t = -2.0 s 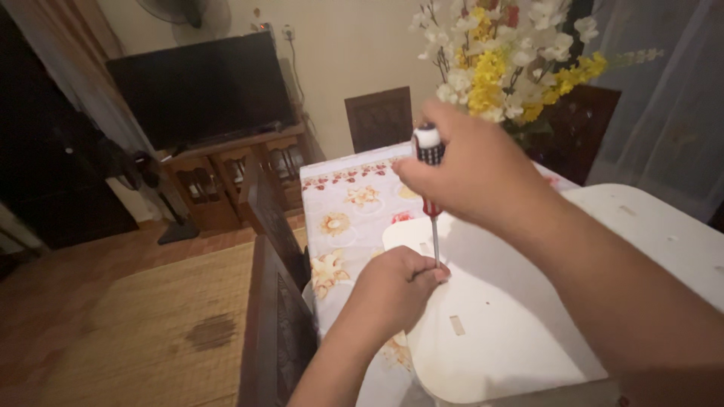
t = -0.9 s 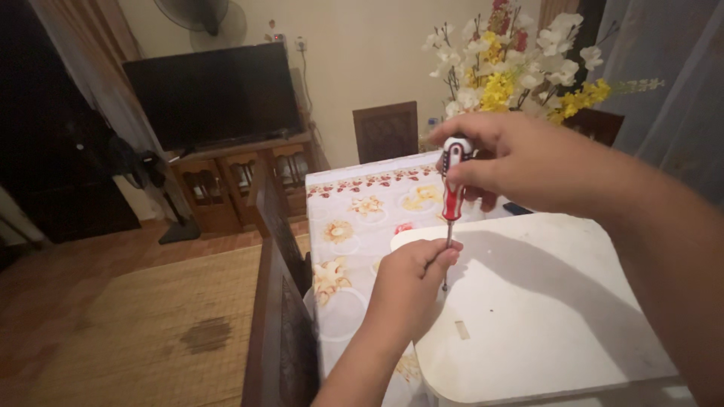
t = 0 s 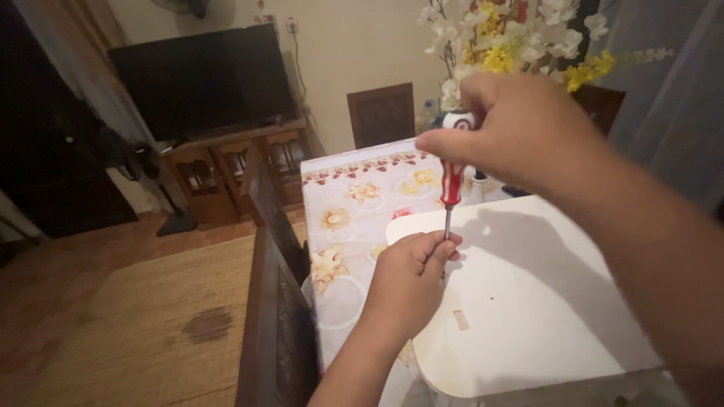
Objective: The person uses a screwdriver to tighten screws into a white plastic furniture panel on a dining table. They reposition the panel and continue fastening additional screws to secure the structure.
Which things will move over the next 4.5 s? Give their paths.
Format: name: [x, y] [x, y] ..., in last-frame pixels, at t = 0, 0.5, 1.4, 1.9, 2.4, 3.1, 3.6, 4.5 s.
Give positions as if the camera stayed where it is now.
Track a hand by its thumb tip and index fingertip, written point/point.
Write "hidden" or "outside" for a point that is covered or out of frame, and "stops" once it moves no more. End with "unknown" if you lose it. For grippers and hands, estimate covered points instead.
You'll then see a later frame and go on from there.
left hand: [448, 248]/[456, 246] [449, 246]/[456, 244] [450, 266]/[450, 262] stops
right hand: [423, 146]/[477, 130] [428, 146]/[431, 144] [423, 156]/[462, 130] [440, 156]/[427, 135] [435, 149]/[445, 128] [431, 129]/[487, 137] [432, 138]/[490, 127] [447, 133]/[523, 151]

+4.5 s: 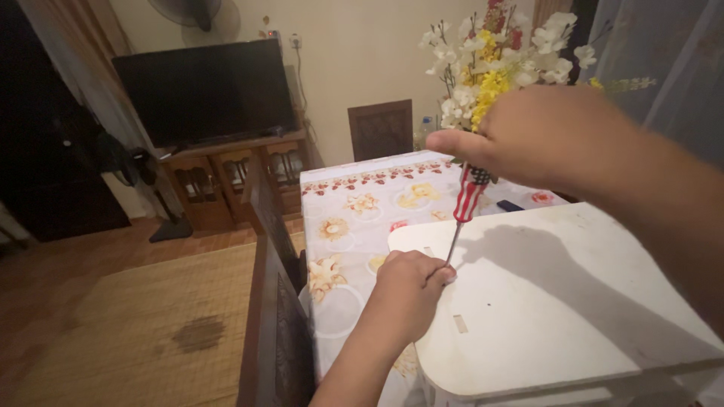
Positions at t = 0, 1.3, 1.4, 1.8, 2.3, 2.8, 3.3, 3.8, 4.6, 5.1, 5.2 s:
screwdriver with American flag handle: [465, 207] [446, 194] [439, 197] [441, 198] [440, 201] [437, 203] [439, 203] [451, 204] stops
right hand: [451, 150]/[522, 169] [418, 152]/[455, 142] [412, 155]/[445, 140] [433, 166]/[422, 143] [418, 163]/[433, 115] [411, 162]/[442, 137] [430, 169]/[442, 143] [433, 177]/[423, 138] [422, 177]/[425, 148] [415, 153]/[470, 161] [423, 162]/[467, 166]

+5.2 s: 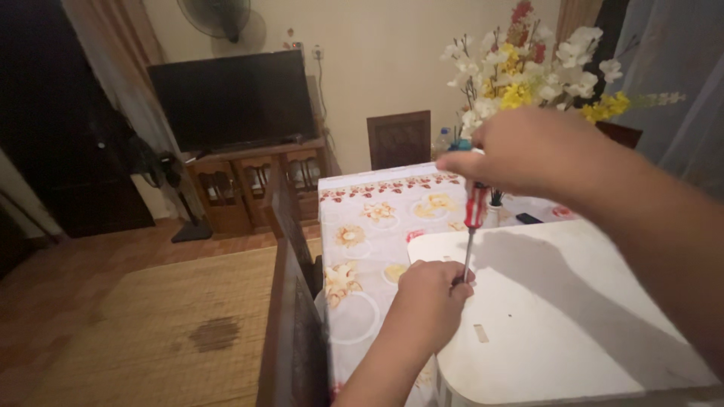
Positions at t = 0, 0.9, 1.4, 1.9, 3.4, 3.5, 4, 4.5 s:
right hand: [447, 172]/[491, 177] [449, 186]/[476, 165] [481, 184]/[488, 173] [460, 191]/[453, 152] [465, 184]/[493, 176] [478, 192]/[476, 171] [461, 163]/[530, 177] [483, 193]/[518, 168]

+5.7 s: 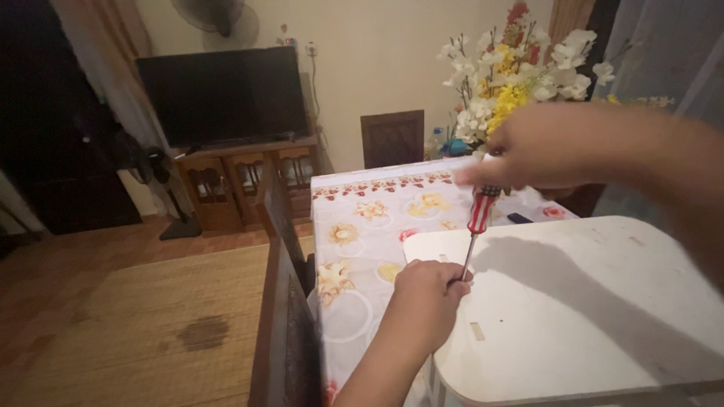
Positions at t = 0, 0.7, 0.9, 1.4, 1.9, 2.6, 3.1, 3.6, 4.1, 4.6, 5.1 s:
right hand: [464, 180]/[521, 180] [466, 172]/[530, 178] [472, 179]/[527, 182] [463, 181]/[510, 175] [490, 187]/[471, 171] [470, 198]/[460, 160] [457, 151]/[529, 187] [483, 185]/[494, 175] [471, 202]/[464, 170] [469, 159]/[545, 194] [469, 186]/[488, 167]

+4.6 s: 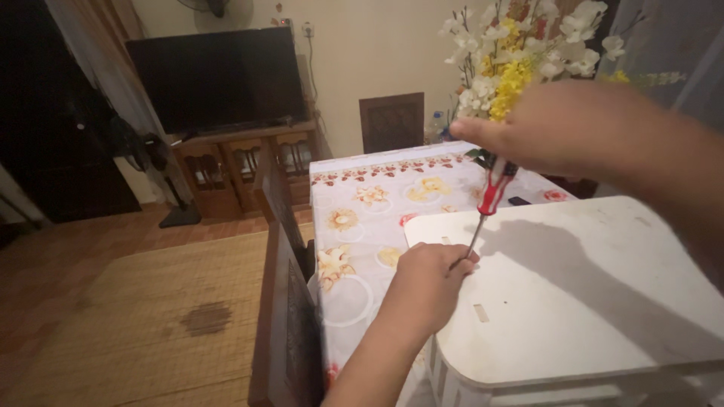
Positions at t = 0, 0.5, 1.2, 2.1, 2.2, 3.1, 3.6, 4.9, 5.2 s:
screwdriver with American flag handle: [489, 202] [478, 201] [482, 199] [481, 200] [483, 201] [491, 200] [483, 199] [473, 200] [476, 200]
right hand: [475, 136]/[555, 173] [475, 165]/[495, 145] [497, 167]/[499, 137] [489, 168]/[491, 144] [463, 160]/[521, 151] [469, 128]/[546, 146] [501, 156]/[486, 134] [449, 148]/[510, 163] [489, 160]/[477, 134]

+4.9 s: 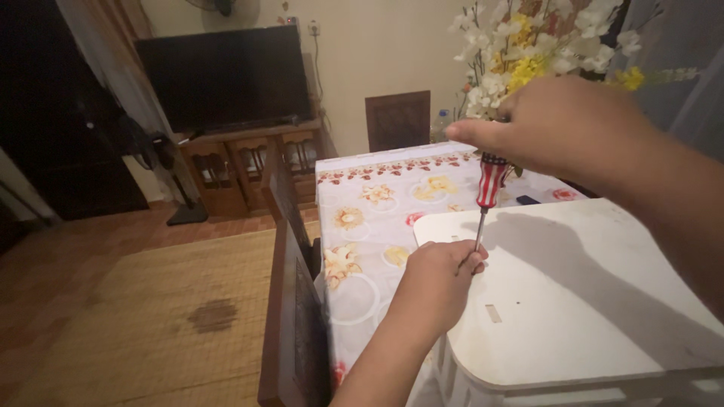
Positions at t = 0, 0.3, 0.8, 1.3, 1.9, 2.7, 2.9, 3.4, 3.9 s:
white plastic shelf unit: [580, 298] [580, 298] [580, 298] [580, 298] [580, 298] [580, 298] [590, 301] [591, 297] [586, 274]
left hand: [477, 256]/[483, 258] [480, 258]/[485, 260] [479, 254]/[481, 259] [479, 257]/[484, 259] [478, 253]/[482, 256] [473, 264]/[403, 220] [475, 264]/[433, 246] [464, 262]/[465, 256] [421, 279]/[438, 290]
right hand: [463, 140]/[527, 156] [506, 153]/[492, 126] [461, 136]/[537, 160] [468, 161]/[531, 155] [490, 154]/[492, 133] [625, 44]/[635, 71] [652, 77]/[662, 101] [639, 115]/[652, 127] [643, 161]/[655, 166]

